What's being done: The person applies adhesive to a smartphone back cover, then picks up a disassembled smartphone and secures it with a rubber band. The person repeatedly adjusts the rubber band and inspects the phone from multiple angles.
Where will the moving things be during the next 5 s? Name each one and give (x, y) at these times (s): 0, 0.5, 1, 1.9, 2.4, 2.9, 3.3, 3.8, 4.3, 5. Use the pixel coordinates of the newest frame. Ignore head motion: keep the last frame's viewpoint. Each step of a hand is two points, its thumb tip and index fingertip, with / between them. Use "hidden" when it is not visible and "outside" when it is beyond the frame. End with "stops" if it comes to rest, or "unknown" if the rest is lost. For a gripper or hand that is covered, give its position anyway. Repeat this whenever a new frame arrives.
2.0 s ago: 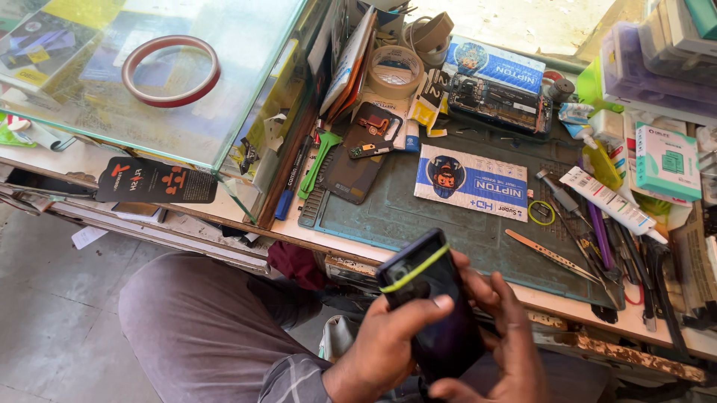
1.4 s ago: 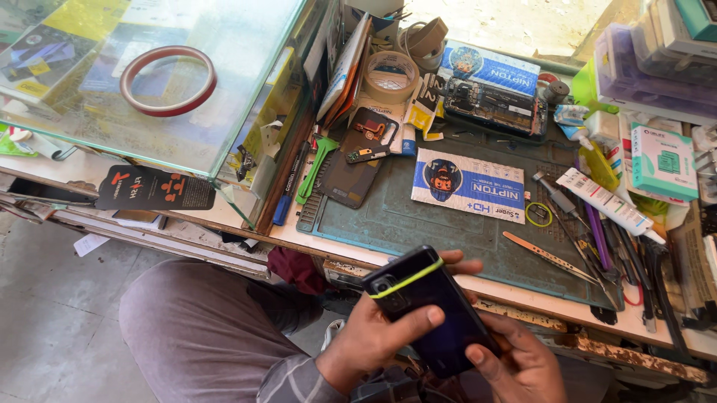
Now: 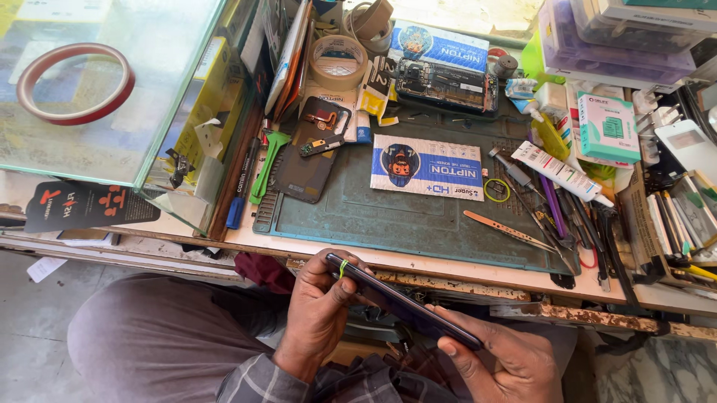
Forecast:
dark smartphone with printed screen film: (403, 302) (403, 303) (409, 313) (399, 347) (401, 339) (379, 334) (372, 337) (383, 338) (380, 338) (374, 310)
yellow-green rubber band: (342, 268) (342, 266) (348, 277) hidden hidden hidden hidden hidden (372, 385) hidden
yellow-green rubber band: (496, 190) (496, 190) (496, 190) (496, 190) (496, 190) (496, 190) (496, 190) (471, 249) (428, 301) (415, 311)
left hand: (349, 281)/(353, 264) (350, 280)/(356, 264) (352, 294)/(358, 273) (407, 364)/(424, 318) (406, 369)/(407, 306) (390, 339)/(402, 281) (379, 319)/(413, 304) (385, 320)/(413, 268) (378, 327)/(417, 297) (388, 331)/(395, 290)
right hand: (445, 344)/(446, 310) (448, 354)/(445, 311) (454, 348)/(455, 313) (455, 326)/(413, 298) (418, 348)/(402, 323) (422, 306)/(412, 275) (500, 207)/(505, 203) (487, 253)/(484, 250) (435, 288)/(432, 298) (490, 312)/(498, 313)

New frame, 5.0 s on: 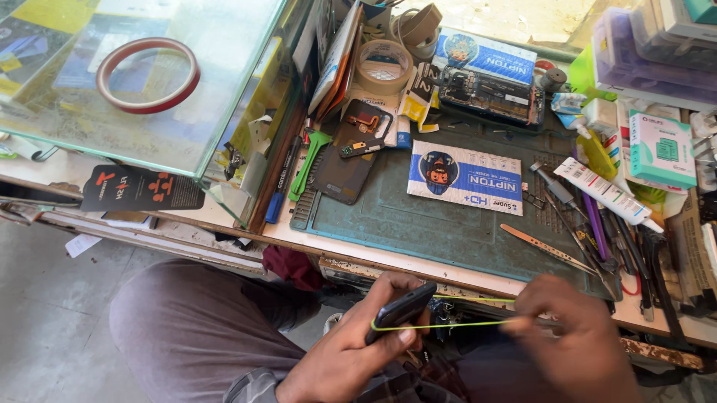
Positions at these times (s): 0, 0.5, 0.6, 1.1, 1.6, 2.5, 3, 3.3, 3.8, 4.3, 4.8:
dark smartphone with printed screen film: (401, 317) (447, 373) (443, 371) (405, 338) (413, 352) (412, 336) (398, 347) (403, 348) (443, 337) (451, 324) (433, 325)
yellow-green rubber band: hidden hidden hidden hidden hidden (375, 398) (383, 402) (378, 401) (396, 366) (403, 297) (396, 274)
yellow-green rubber band: (443, 320) (474, 307) (456, 332) (426, 340) (443, 334) (419, 320) (409, 306) (417, 309) (490, 309) (512, 347) (474, 379)
left hand: (416, 339)/(422, 298) (425, 391)/(438, 340) (413, 371)/(428, 333) (409, 372)/(428, 320) (430, 379)/(444, 319) (423, 352)/(434, 304) (407, 337)/(437, 323) (417, 338)/(449, 316) (406, 331)/(447, 317) (402, 311)/(422, 292) (446, 337)/(376, 235)
right hand: (519, 328)/(526, 328) (573, 333)/(479, 263) (475, 365)/(446, 300) (471, 374)/(489, 363) (571, 285)/(511, 277) (456, 324)/(464, 311) (451, 327)/(447, 313) (455, 323)/(460, 302) (492, 328)/(487, 309) (482, 353)/(484, 322) (453, 372)/(458, 332)

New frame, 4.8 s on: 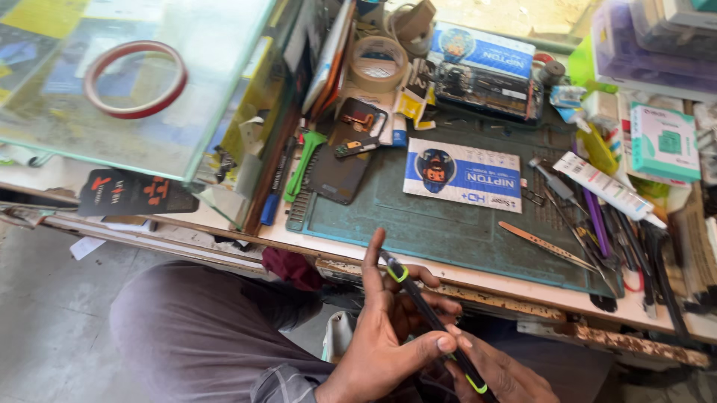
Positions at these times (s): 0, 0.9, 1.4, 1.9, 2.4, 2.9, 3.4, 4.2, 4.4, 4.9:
dark smartphone with printed screen film: (437, 327) (456, 308) (429, 332) (456, 350) (454, 352) (438, 379) (455, 215) (443, 180) (444, 183) (450, 185)
yellow-green rubber band: (399, 274) (424, 258) (423, 282) (459, 327) (459, 324) (468, 295) (477, 269) (444, 219) (447, 222) (453, 225)
yellow-green rubber band: (477, 385) (485, 368) (433, 391) hidden hidden hidden (433, 164) (443, 137) (443, 141) (450, 142)
left hand: (448, 341)/(379, 235) (432, 328)/(389, 236) (454, 329)/(426, 241) (475, 384)/(457, 290) (476, 384)/(457, 292) (439, 329)/(485, 320) (444, 203)/(442, 186) (446, 165)/(419, 144) (442, 172)/(420, 144) (436, 193)/(427, 167)
right hand: (457, 375)/(463, 335) (485, 361)/(491, 310) (469, 375)/(463, 331) (482, 356)/(472, 306) (487, 347)/(472, 310) (494, 374)/(481, 352) (510, 254)/(506, 235) (536, 181)/(543, 177) (539, 191)/(542, 188) (535, 198)/(540, 194)

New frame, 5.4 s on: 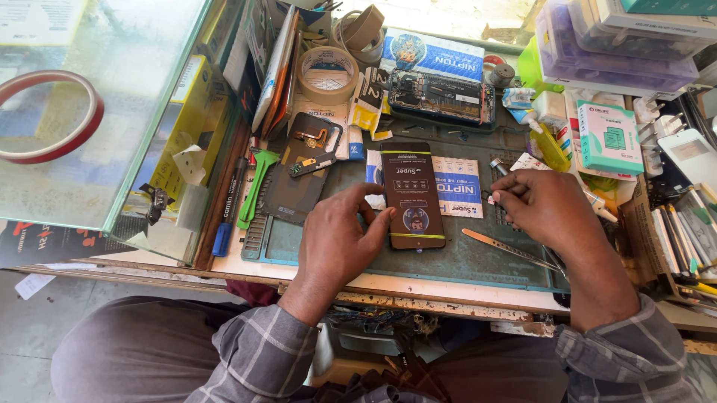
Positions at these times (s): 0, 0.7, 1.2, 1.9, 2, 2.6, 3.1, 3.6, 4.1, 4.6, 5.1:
dark smartphone with printed screen film: (411, 195) (412, 196) (412, 196) (412, 196) (412, 196) (412, 196) (412, 196) (424, 199) (430, 201) (427, 200) (424, 200)
yellow-green rubber band: (417, 235) (417, 236) (417, 236) (417, 236) (417, 236) (417, 236) (417, 236) (430, 235) (433, 256) stops
small black SIM tray: (493, 200) (495, 216) (448, 273) (442, 280) (443, 280) (453, 287) (487, 252) (486, 250) (488, 238) (473, 246) (462, 248)
left hand: (391, 211)/(381, 190) (398, 217)/(390, 196) (442, 270)/(442, 275) (437, 281)/(438, 277) (438, 282)/(437, 280) (448, 293)/(449, 286) (419, 281)/(431, 136) (418, 266)/(450, 133) (433, 286)/(449, 134) (427, 286)/(451, 140) (416, 282)/(450, 143)
right hand: (496, 198)/(496, 193) (498, 223)/(500, 214) (463, 282)/(461, 265) (457, 290)/(455, 266) (457, 289)/(453, 269) (462, 291)/(462, 278) (489, 257)/(488, 247) (485, 258)/(485, 248) (485, 243)/(481, 231) (469, 253)/(467, 241) (462, 254)/(460, 242)

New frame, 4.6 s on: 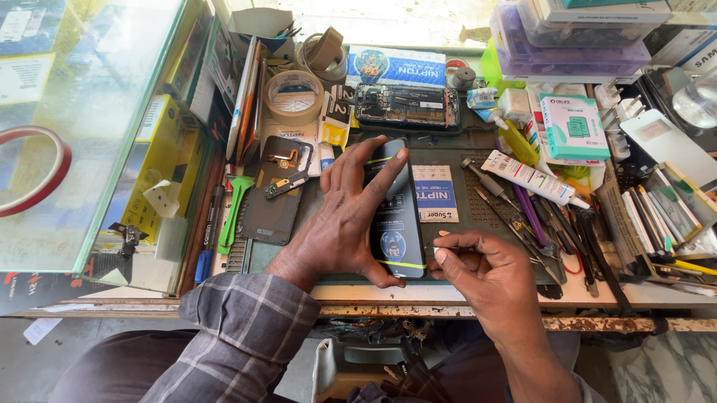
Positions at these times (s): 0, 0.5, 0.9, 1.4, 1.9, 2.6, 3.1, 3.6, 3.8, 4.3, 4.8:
dark smartphone with printed screen film: (397, 209) (394, 210) (395, 209) (395, 212) (398, 208) (413, 207) (382, 243) (387, 246) (390, 244) (403, 235) (375, 231)
yellow-green rubber band: (403, 264) (402, 264) (401, 263) (400, 265) (406, 261) (430, 258) (398, 303) (401, 303) (404, 297) (412, 298) (392, 286)
yellow-green rubber band: (380, 160) (381, 160) (382, 161) (381, 164) (379, 160) (391, 157) (362, 185) (369, 189) (370, 188) (392, 175) (370, 182)
left hand: (400, 295)/(402, 152) (391, 292)/(401, 154) (391, 293)/(402, 155) (389, 296)/(399, 155) (400, 293)/(386, 146) (363, 177)/(337, 133) (341, 206)/(354, 151) (365, 212)/(372, 162) (369, 211)/(375, 162) (388, 225)/(426, 193) (402, 249)/(412, 235)
right hand: (440, 258)/(437, 246) (435, 259)/(432, 247) (428, 259)/(432, 241) (438, 255)/(431, 248) (436, 251)/(425, 240) (450, 263)/(441, 231) (442, 298)/(433, 259) (444, 295)/(433, 265) (443, 288)/(433, 259) (442, 286)/(430, 262) (589, 182)/(598, 182)

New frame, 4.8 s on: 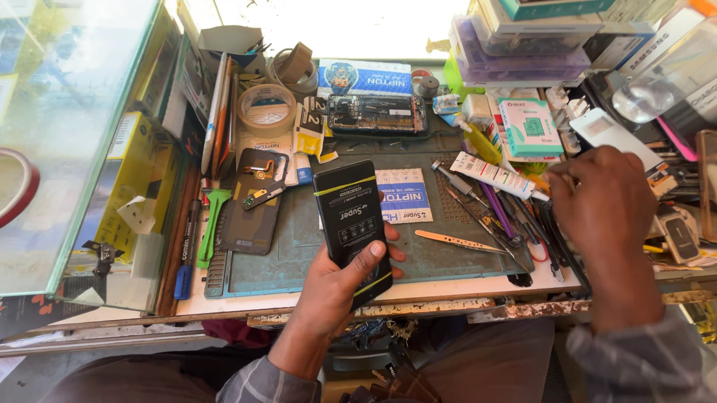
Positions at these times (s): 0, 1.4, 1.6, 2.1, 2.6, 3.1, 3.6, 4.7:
yellow-green rubber band: (345, 185) (346, 191) (344, 191) (366, 193) (357, 190) (363, 188) stops
yellow-green rubber band: hidden (508, 185) (488, 175) (405, 238) (406, 232) (402, 231) (408, 229) (396, 236)
left hand: (379, 246)/(388, 233) (370, 256)/(375, 222) (371, 253)/(377, 219) (388, 262)/(394, 224) (383, 256)/(388, 221) (388, 254)/(393, 218) (392, 248)/(397, 227) (391, 252)/(392, 213)
right hand: (546, 174)/(554, 173) (519, 184)/(529, 177) (506, 177)/(517, 170) (420, 236)/(426, 227) (426, 227)/(437, 223) (417, 231)/(423, 229) (425, 226)/(429, 227) (557, 173)/(566, 167)

